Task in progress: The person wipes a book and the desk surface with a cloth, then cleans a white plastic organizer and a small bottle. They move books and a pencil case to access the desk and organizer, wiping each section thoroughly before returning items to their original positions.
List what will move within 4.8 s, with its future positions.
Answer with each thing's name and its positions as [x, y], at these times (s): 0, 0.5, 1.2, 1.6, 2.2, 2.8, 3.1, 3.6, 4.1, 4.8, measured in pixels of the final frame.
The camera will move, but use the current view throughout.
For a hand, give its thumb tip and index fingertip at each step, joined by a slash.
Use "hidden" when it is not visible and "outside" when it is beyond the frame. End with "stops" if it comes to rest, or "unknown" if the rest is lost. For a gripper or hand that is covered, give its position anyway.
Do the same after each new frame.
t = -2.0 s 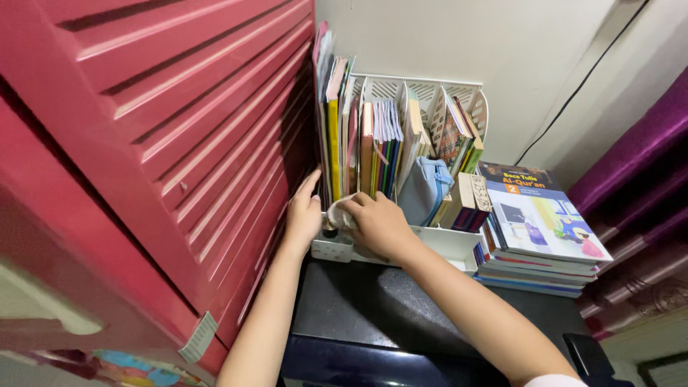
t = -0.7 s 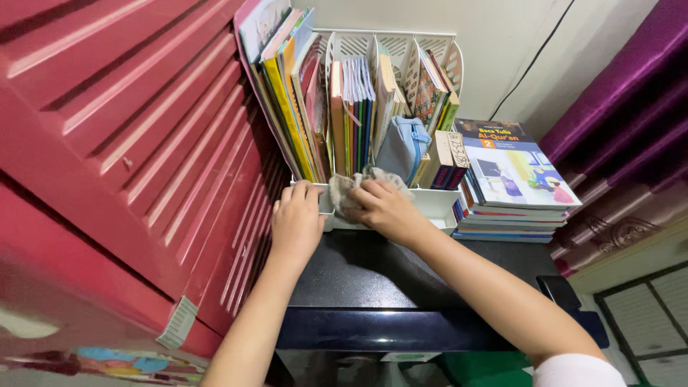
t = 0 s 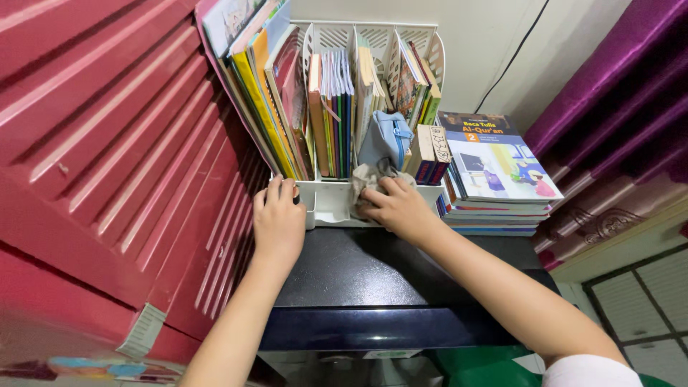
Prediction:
grey-beige cleaning cloth: [374, 185] [422, 187] [451, 181] [475, 167] [449, 118] [503, 170] [494, 136] [531, 181] [532, 196] [540, 232]
left hand: [300, 209]/[297, 207] [372, 229]/[380, 216] [378, 230]/[384, 222] [457, 213]/[469, 188] [469, 207]/[471, 196] [458, 200]/[477, 182] [456, 202]/[476, 184] [456, 198]/[469, 182] [501, 218]/[522, 173] [497, 213]/[517, 173]
right hand: [378, 215]/[362, 212] [406, 215]/[403, 208] [433, 213]/[432, 211] [489, 187]/[464, 165] [447, 129]/[441, 115] [504, 185]/[490, 164] [487, 137]/[484, 117] [531, 195]/[522, 174] [531, 180]/[516, 174] [542, 221]/[537, 207]

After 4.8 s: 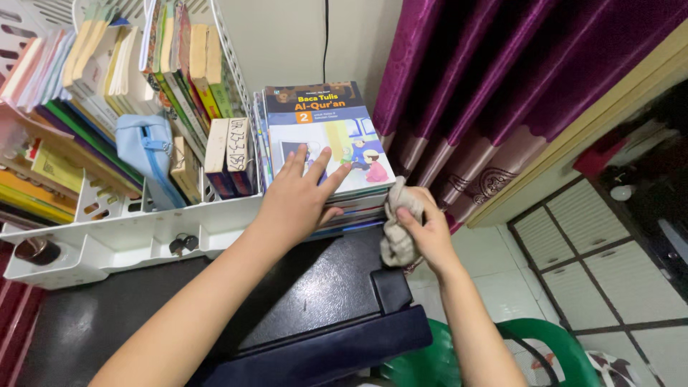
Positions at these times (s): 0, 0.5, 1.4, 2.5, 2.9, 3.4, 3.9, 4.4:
grey-beige cleaning cloth: [400, 224] [369, 259] [336, 276] [319, 292] [166, 297] [91, 366] [311, 309] [262, 297]
left hand: [341, 214]/[351, 163] [251, 253]/[248, 233] [192, 305]/[192, 297] [71, 346]/[77, 332] [62, 353]/[70, 345] [44, 384]/[40, 375] [205, 357]/[190, 341] [216, 313]/[202, 297]
right hand: [398, 211]/[397, 192] [342, 275]/[329, 254] [341, 290]/[325, 255] [325, 283]/[331, 264] [181, 305]/[189, 276] [143, 372]/[98, 374] [350, 319]/[316, 317] [286, 293]/[257, 279]

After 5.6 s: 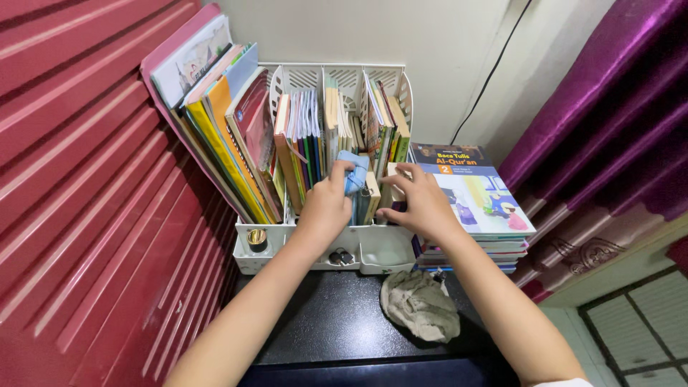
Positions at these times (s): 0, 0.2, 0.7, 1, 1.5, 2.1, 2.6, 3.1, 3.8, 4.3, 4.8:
light blue koala pencil case: [351, 178] [358, 169] [297, 150] [298, 172] [313, 171] [314, 175] [310, 192] [313, 176] [308, 182] stops
small thin tan book: [371, 195] [371, 195] [362, 197] hidden hidden hidden hidden [364, 182] [367, 174] [356, 170] [370, 177]
left hand: [343, 195]/[349, 162] [344, 189]/[352, 156] [274, 175]/[278, 127] [270, 184]/[274, 138] [308, 204]/[297, 172] [299, 191]/[284, 189] [283, 181]/[292, 168] [327, 189]/[328, 184] [372, 211]/[372, 186] [353, 198]/[349, 186] [375, 209]/[377, 183]
right hand: [380, 215]/[384, 182] [381, 213]/[383, 185] [354, 199]/[346, 176] [351, 198]/[344, 180] [339, 190]/[341, 149] [331, 181]/[323, 135] [330, 198]/[316, 168] [389, 183]/[382, 157] [390, 213]/[389, 174] [407, 217]/[407, 173] [394, 206]/[394, 172]

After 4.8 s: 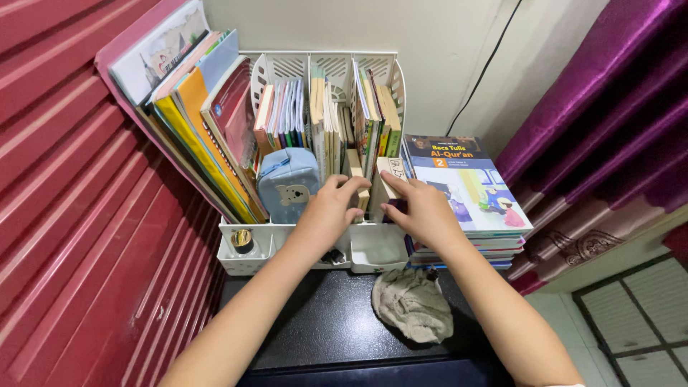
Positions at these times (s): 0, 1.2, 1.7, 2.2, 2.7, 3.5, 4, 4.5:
left hand: [363, 213]/[364, 185] [357, 215]/[352, 172] [365, 251]/[356, 247] [372, 331]/[349, 293] [373, 365]/[342, 319] [364, 363]/[337, 325] [363, 365]/[335, 328] [362, 370]/[334, 335]
right hand: [383, 209]/[383, 173] [396, 223]/[391, 167] [403, 268]/[398, 201] [413, 316]/[425, 320] [395, 357]/[409, 324] [395, 369]/[410, 334] stops

